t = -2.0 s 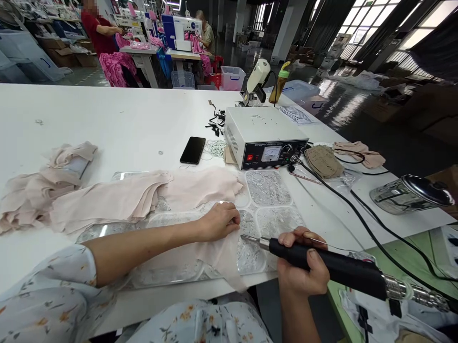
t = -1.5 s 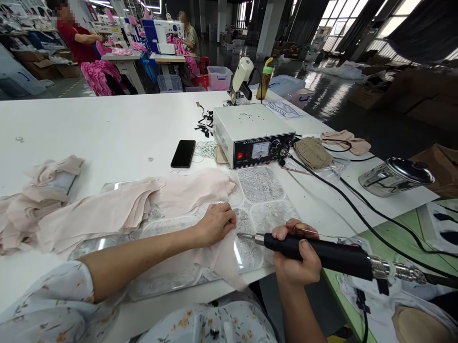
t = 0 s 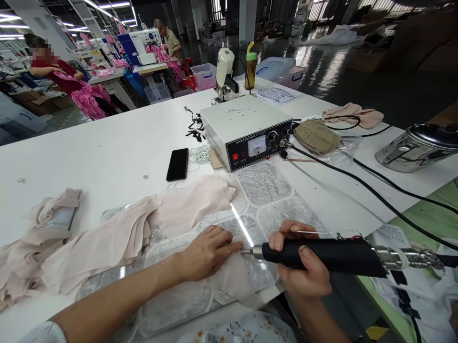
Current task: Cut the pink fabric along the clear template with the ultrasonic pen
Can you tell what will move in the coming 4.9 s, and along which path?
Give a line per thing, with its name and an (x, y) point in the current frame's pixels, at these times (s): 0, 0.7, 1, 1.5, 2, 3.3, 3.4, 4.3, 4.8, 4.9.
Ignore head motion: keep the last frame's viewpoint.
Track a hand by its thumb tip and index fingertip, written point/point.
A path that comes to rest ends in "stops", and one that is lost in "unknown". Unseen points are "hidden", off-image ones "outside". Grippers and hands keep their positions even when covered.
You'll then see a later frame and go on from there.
left hand: (230, 250)/(243, 245) (230, 249)/(240, 242) (232, 248)/(241, 243) (233, 248)/(241, 243) (233, 248)/(241, 241) (233, 248)/(234, 247) (233, 249)/(235, 247) (233, 248)/(239, 243) stops
right hand: (303, 247)/(294, 233) (306, 247)/(297, 233) (308, 244)/(298, 232) (308, 247)/(300, 232) (306, 246)/(299, 232) (304, 243)/(299, 231) (305, 244)/(299, 231) (306, 243)/(302, 230) stops

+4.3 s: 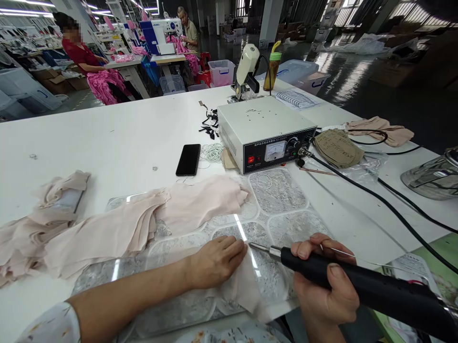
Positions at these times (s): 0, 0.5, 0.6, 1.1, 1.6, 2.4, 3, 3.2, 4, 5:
black ultrasonic cutting pen: (356, 280) (358, 283) (358, 283) (360, 286) (359, 286) (357, 281) (357, 281) (357, 281) (350, 280) (377, 305)
right hand: (329, 265)/(325, 249) (332, 267)/(329, 250) (333, 266)/(329, 250) (334, 269)/(326, 252) (333, 267)/(327, 251) (329, 264)/(327, 249) (330, 264)/(327, 251) (330, 263)/(326, 251) (320, 261)/(320, 253) (342, 282)/(334, 267)

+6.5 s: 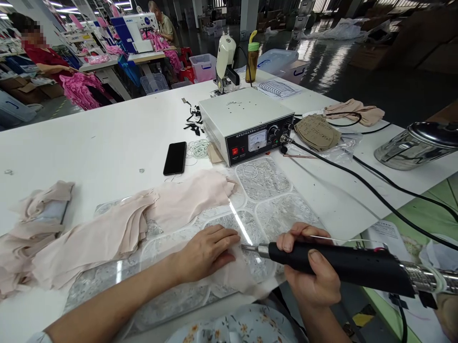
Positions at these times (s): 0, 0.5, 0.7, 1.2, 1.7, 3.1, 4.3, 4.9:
black ultrasonic cutting pen: (338, 264) (335, 265) (337, 264) (337, 264) (338, 267) (329, 254) (333, 258) (329, 258)
right hand: (313, 249)/(306, 237) (312, 252)/(302, 240) (313, 252)/(305, 240) (315, 252)/(305, 239) (315, 255)/(306, 242) (302, 240)/(302, 228) (311, 248)/(307, 236) (305, 248)/(303, 241)

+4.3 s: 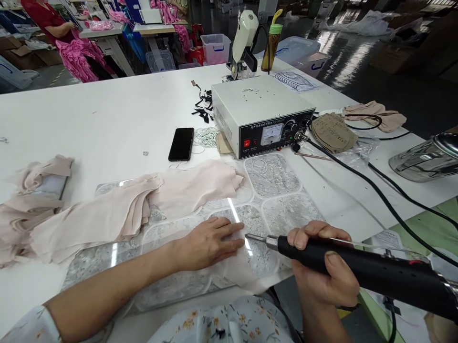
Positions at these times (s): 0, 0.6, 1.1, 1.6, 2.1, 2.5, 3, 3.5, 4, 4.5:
black ultrasonic cutting pen: (352, 264) (348, 264) (361, 270) (350, 262) (353, 264) (349, 259) (344, 256) (344, 256) (356, 263) (348, 263)
right hand: (327, 251)/(323, 238) (322, 250)/(319, 243) (336, 256)/(330, 243) (325, 246)/(322, 237) (323, 247)/(321, 236) (320, 243)/(320, 230) (314, 237)/(315, 229) (314, 238)/(315, 228) (326, 245)/(322, 233) (319, 246)/(317, 237)

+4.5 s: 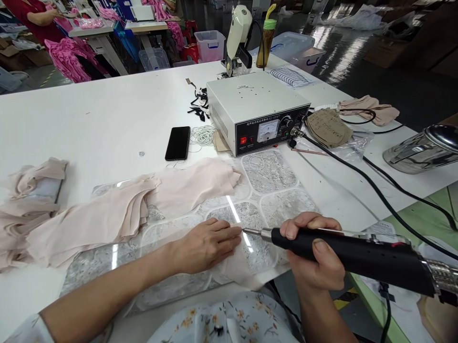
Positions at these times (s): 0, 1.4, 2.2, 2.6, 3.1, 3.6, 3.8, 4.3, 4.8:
black ultrasonic cutting pen: (343, 254) (355, 276) (357, 278) (357, 278) (357, 280) (359, 286) (357, 285) (362, 284) (362, 283)
single sheer pink fabric piece: (218, 263) (210, 259) (210, 257) (208, 256) (207, 257) (207, 256) (207, 257) (207, 255) (206, 253)
left hand: (235, 251)/(242, 241) (234, 255)/(244, 246) (235, 262)/(243, 250) (234, 263)/(241, 253) (234, 265)/(241, 253) (235, 267)/(241, 255) (235, 267)/(241, 255) (233, 262)/(241, 252) (233, 260)/(242, 252)
right hand: (315, 239)/(313, 231) (331, 264)/(318, 253) (333, 267)/(322, 254) (334, 268)/(321, 254) (334, 272)/(321, 258) (332, 270)/(324, 256) (328, 268)/(322, 256) (331, 266)/(325, 254) (337, 270)/(326, 258)

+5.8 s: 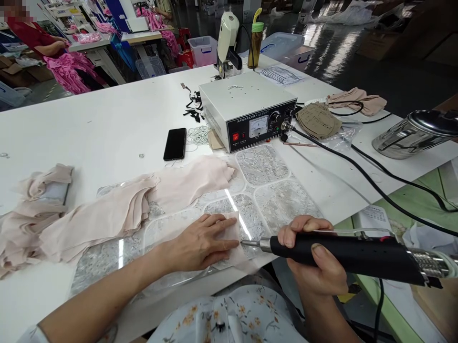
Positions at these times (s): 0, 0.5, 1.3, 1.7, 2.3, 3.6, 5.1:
black ultrasonic cutting pen: (338, 252) (333, 251) (336, 252) (332, 249) (321, 241) (323, 240) (322, 245)
single sheer pink fabric piece: (202, 243) (201, 241) (200, 236) (199, 237) (195, 236) stops
left hand: (230, 256)/(240, 244) (229, 256)/(239, 245) (225, 252)/(235, 240) (221, 250)/(232, 241) (214, 240)/(224, 235) (221, 257)/(234, 245) (226, 271)/(234, 253)
right hand: (316, 243)/(308, 234) (310, 242)/(306, 234) (315, 243)/(309, 231) (310, 241)/(303, 232) (301, 237)/(295, 224) stops

